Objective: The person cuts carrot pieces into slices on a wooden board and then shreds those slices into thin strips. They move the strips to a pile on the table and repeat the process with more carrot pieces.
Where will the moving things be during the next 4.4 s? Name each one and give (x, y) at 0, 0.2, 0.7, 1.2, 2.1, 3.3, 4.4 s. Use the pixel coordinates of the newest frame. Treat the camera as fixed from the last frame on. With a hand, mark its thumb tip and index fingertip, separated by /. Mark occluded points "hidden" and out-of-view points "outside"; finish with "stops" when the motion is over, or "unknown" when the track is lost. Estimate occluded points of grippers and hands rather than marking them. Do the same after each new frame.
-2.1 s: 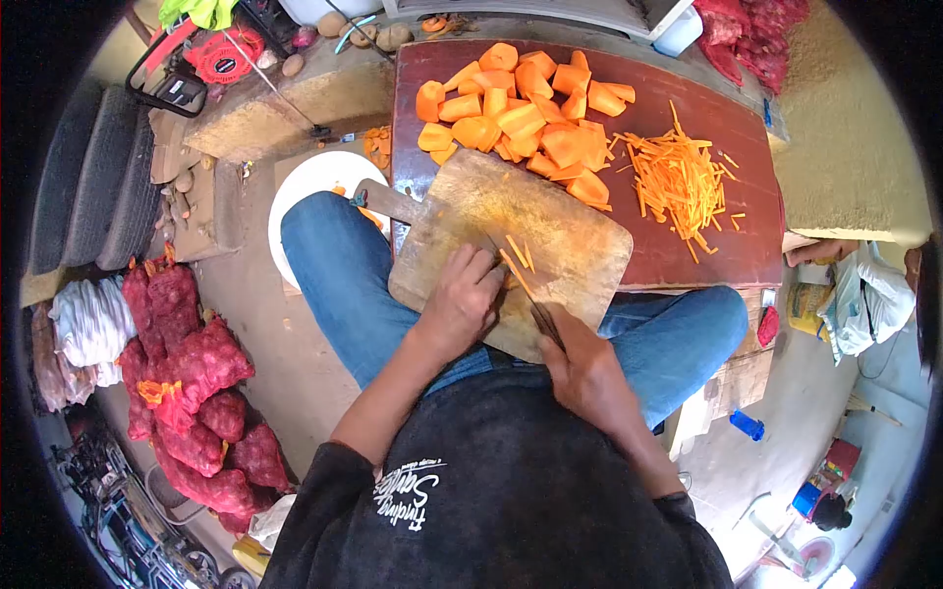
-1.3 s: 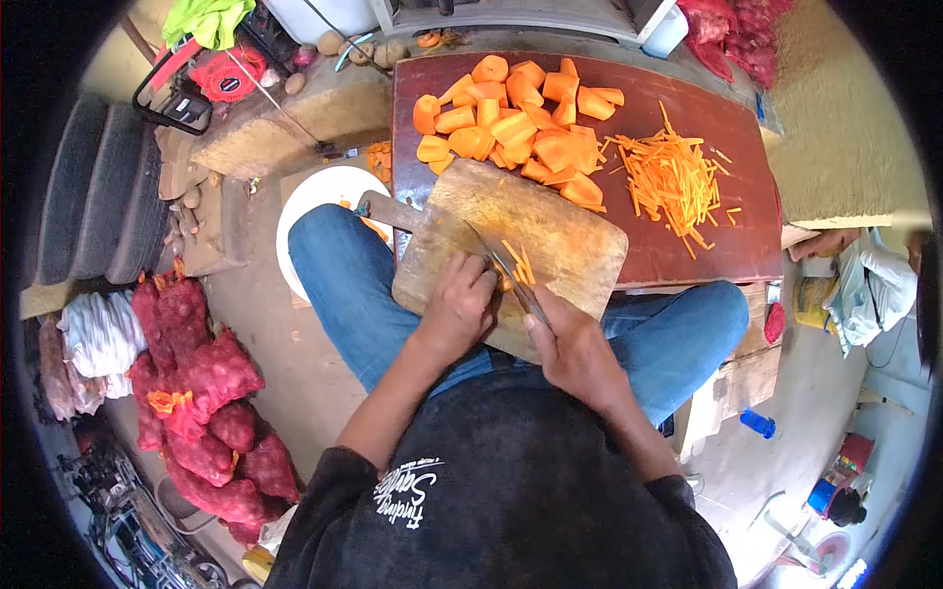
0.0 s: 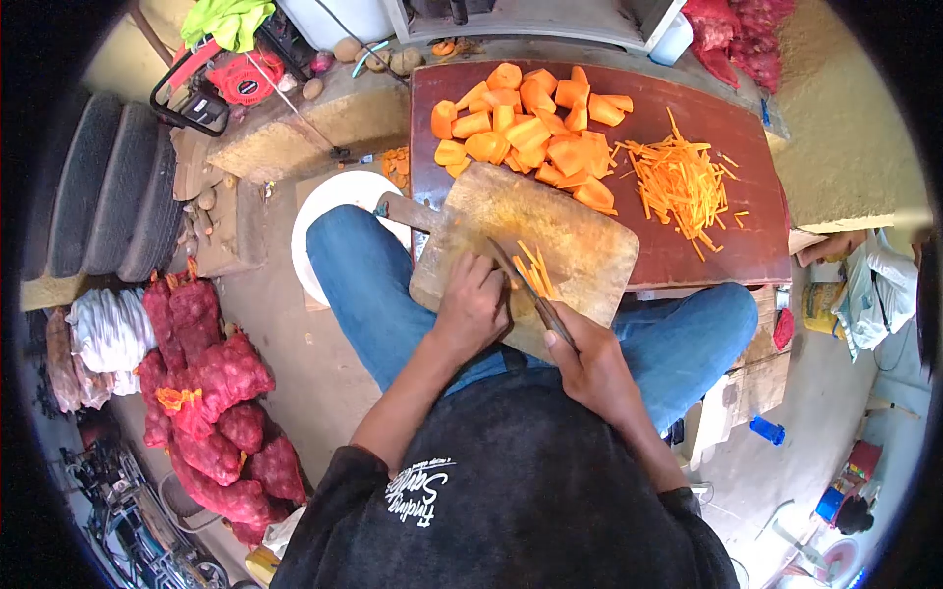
cleaver with wooden handle: (529, 290) (547, 283) (691, 212) (704, 218) (578, 275) (563, 268) (559, 277)
bunch of thin carrot slices: (532, 274) (531, 278) (683, 198) hidden hidden hidden hidden
small carrot piece: hidden hidden hidden (551, 150) (542, 264) (536, 254) (530, 253)
left hand: (502, 290)/(501, 283) (492, 276)/(490, 271) (503, 276)/(501, 271) (569, 187)/(576, 165) (550, 283)/(539, 255) (540, 292)/(549, 274) (530, 297)/(543, 274)
right hand: (551, 334)/(551, 304) (564, 337)/(564, 307) (700, 251)/(703, 235) (722, 244)/(711, 229) (600, 324)/(596, 297) (579, 314)/(581, 283) (578, 328)/(575, 298)

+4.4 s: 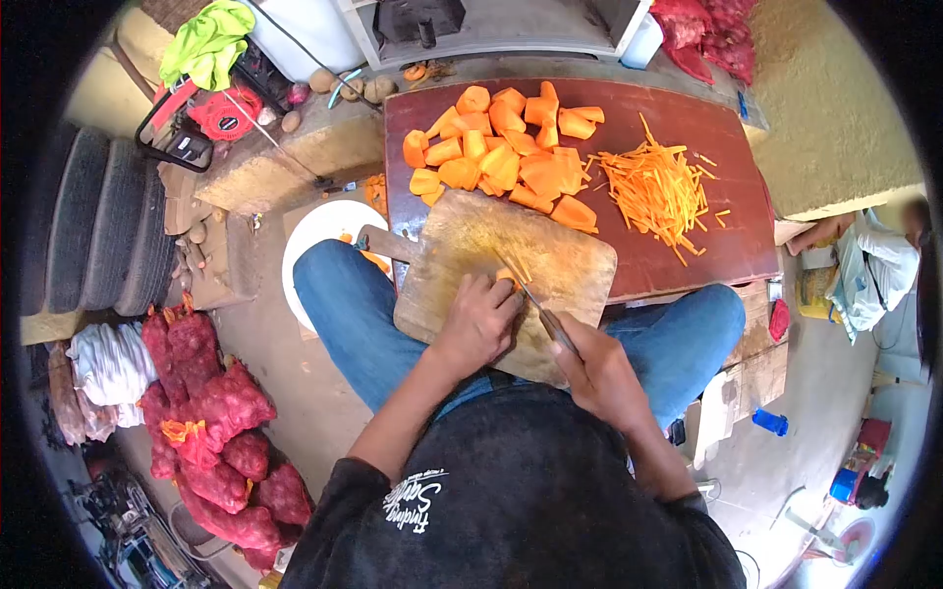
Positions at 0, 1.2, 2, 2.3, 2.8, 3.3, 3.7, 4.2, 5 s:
cleaver with wooden handle: (533, 300) (521, 302) (512, 293) (507, 293) (514, 300) (515, 305) (510, 304) (516, 311) (521, 317)
left hand: (510, 319)/(520, 296) (504, 324)/(514, 306) (496, 325)/(508, 306) (501, 319)/(509, 304) (497, 318)/(503, 302) (498, 316)/(502, 305) (499, 317)/(500, 307) (496, 318)/(499, 308) (484, 304)/(483, 295)
right hand: (555, 349)/(551, 319) (542, 344)/(539, 313) (533, 330)/(530, 301) (530, 335)/(525, 300) (538, 350)/(535, 316) (539, 353)/(534, 323) (532, 343)/(529, 315) (542, 353)/(535, 322) (555, 359)/(548, 332)

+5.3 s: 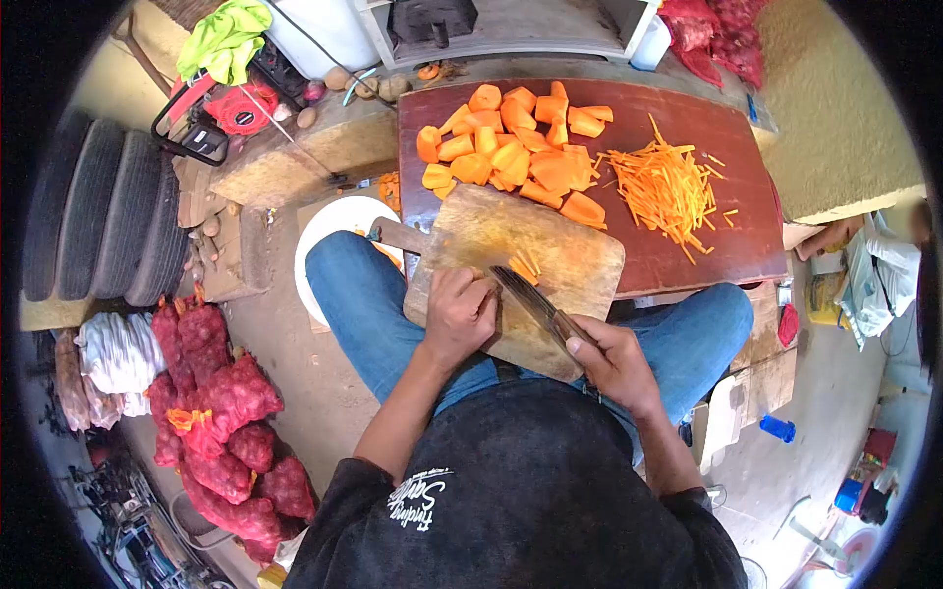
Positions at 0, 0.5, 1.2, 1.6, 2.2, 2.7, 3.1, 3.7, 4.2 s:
cleaver with wooden handle: (535, 303) (542, 306) (543, 306) (542, 304) (527, 294) (529, 304) (673, 198) (652, 201) (659, 194)
small carrot piece: (523, 269) (522, 276) (524, 276) (524, 275) (525, 277) (527, 271) (655, 192) hidden hidden
left hand: (492, 293)/(492, 288) (513, 305)/(512, 294) (512, 304)/(514, 292) (513, 302)/(514, 291) (510, 302)/(512, 289) (484, 287)/(485, 281) (497, 292)/(498, 287) (523, 285)/(525, 282) (630, 216)/(628, 206)
right hand: (569, 341)/(559, 316) (574, 357)/(568, 326) (566, 354)/(562, 328) (571, 350)/(563, 321) (548, 334)/(545, 311) (563, 340)/(558, 316) (689, 221)/(683, 212) (670, 226)/(663, 219) (673, 246)/(679, 213)

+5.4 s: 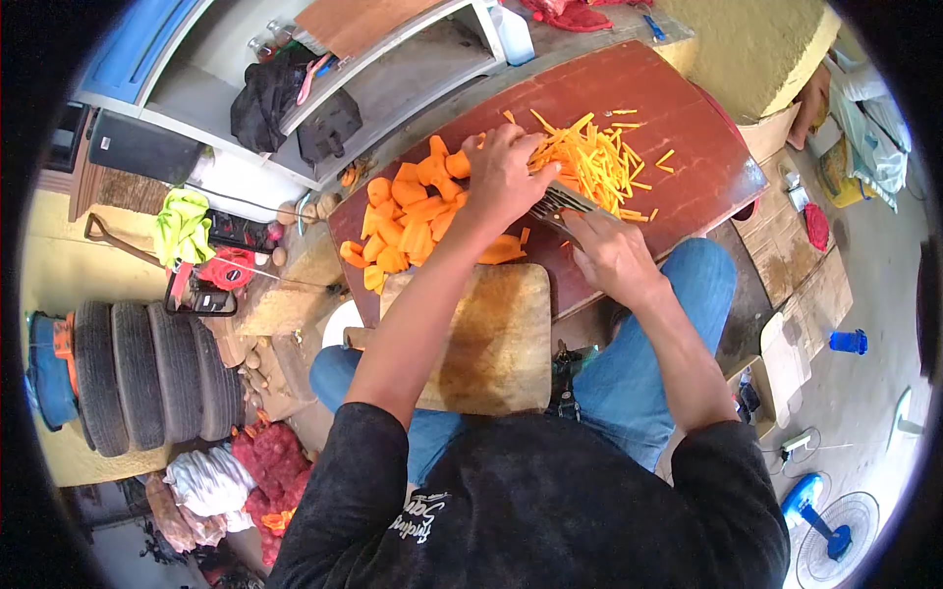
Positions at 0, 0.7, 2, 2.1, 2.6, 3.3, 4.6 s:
cleaver with wooden handle: (560, 209) (564, 184) (606, 169) (619, 170) (611, 173) (462, 340) (452, 354)
long carrot piece: (501, 249) (504, 246) (511, 247) (513, 243) (477, 211) (450, 341) (448, 336)
left hand: (551, 164)/(541, 142) (501, 254)/(501, 225) (503, 256)/(516, 228) (510, 249)/(519, 215) (487, 217)/(474, 178) (455, 365)/(436, 343) (456, 361)/(453, 346)
right hand: (580, 249)/(569, 218) (592, 210)/(581, 201) (661, 165)/(616, 167) (670, 165)/(625, 164) (659, 166)/(617, 165) (493, 379)/(491, 348) (488, 402)/(476, 363)

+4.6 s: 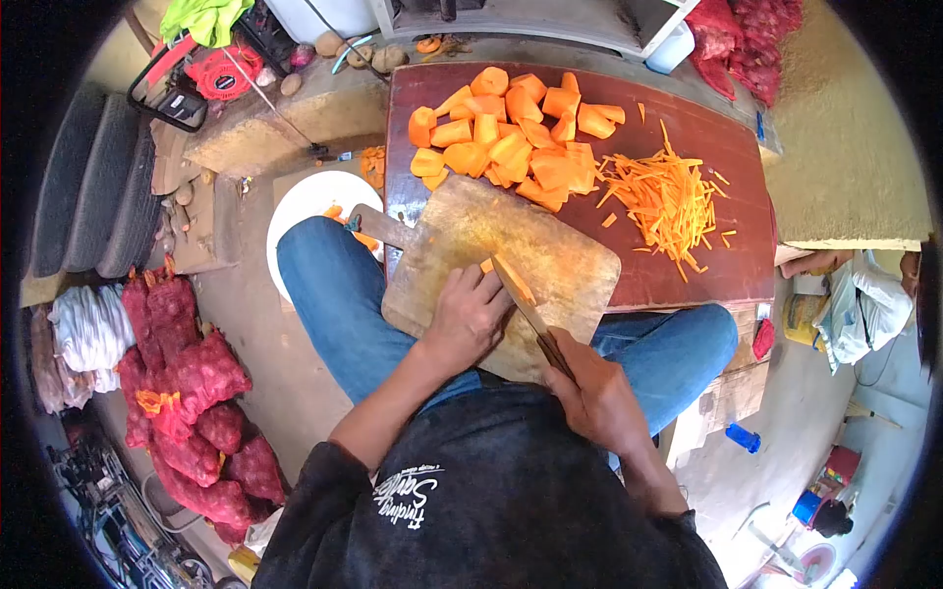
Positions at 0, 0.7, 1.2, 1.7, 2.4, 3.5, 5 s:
cleaver with wooden handle: (526, 306) (522, 302) (511, 292) (511, 297) (516, 305) (535, 325) (489, 286)
left hand: (504, 310)/(512, 292) (500, 316)/(510, 298) (501, 314)/(510, 295) (499, 317)/(503, 302) (491, 320)/(497, 305) stops
right hand: (548, 374)/(553, 329) (536, 357)/(538, 312) (531, 348)/(531, 304) (529, 354)/(534, 303) (530, 350)/(531, 306) (545, 373)/(549, 334) (506, 343)/(513, 296)

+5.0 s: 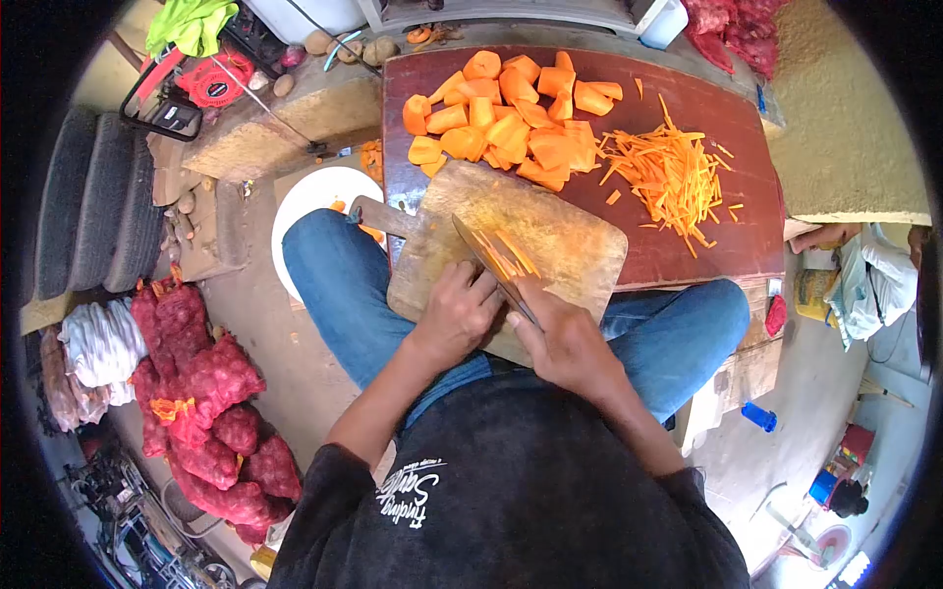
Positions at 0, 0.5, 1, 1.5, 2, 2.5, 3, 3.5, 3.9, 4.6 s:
cleaver with wooden handle: (494, 269) (521, 302) (495, 280) (512, 296) (511, 297) (507, 294) (512, 292) (564, 271) (683, 212) (661, 227)
long carrot piece: (501, 261) (511, 276) (500, 264) (506, 271) (502, 268) (502, 269) (510, 267) (553, 245) (672, 184) hidden
left hand: (495, 309)/(504, 289) (495, 305)/(499, 287) (494, 305)/(496, 290) (495, 304)/(499, 281) (494, 301)/(491, 294) (495, 303)/(489, 297) (492, 296)/(485, 293) (467, 284)/(463, 282) (501, 280)/(497, 275) (659, 188)/(657, 155)
right hand: (514, 327)/(518, 278) (537, 355)/(542, 306) (521, 332)/(519, 292) (533, 352)/(533, 304) (529, 341)/(525, 303) (524, 343)/(520, 306) (532, 344)/(531, 304) (584, 317)/(584, 285) (677, 239)/(683, 214) (652, 268)/(662, 241)

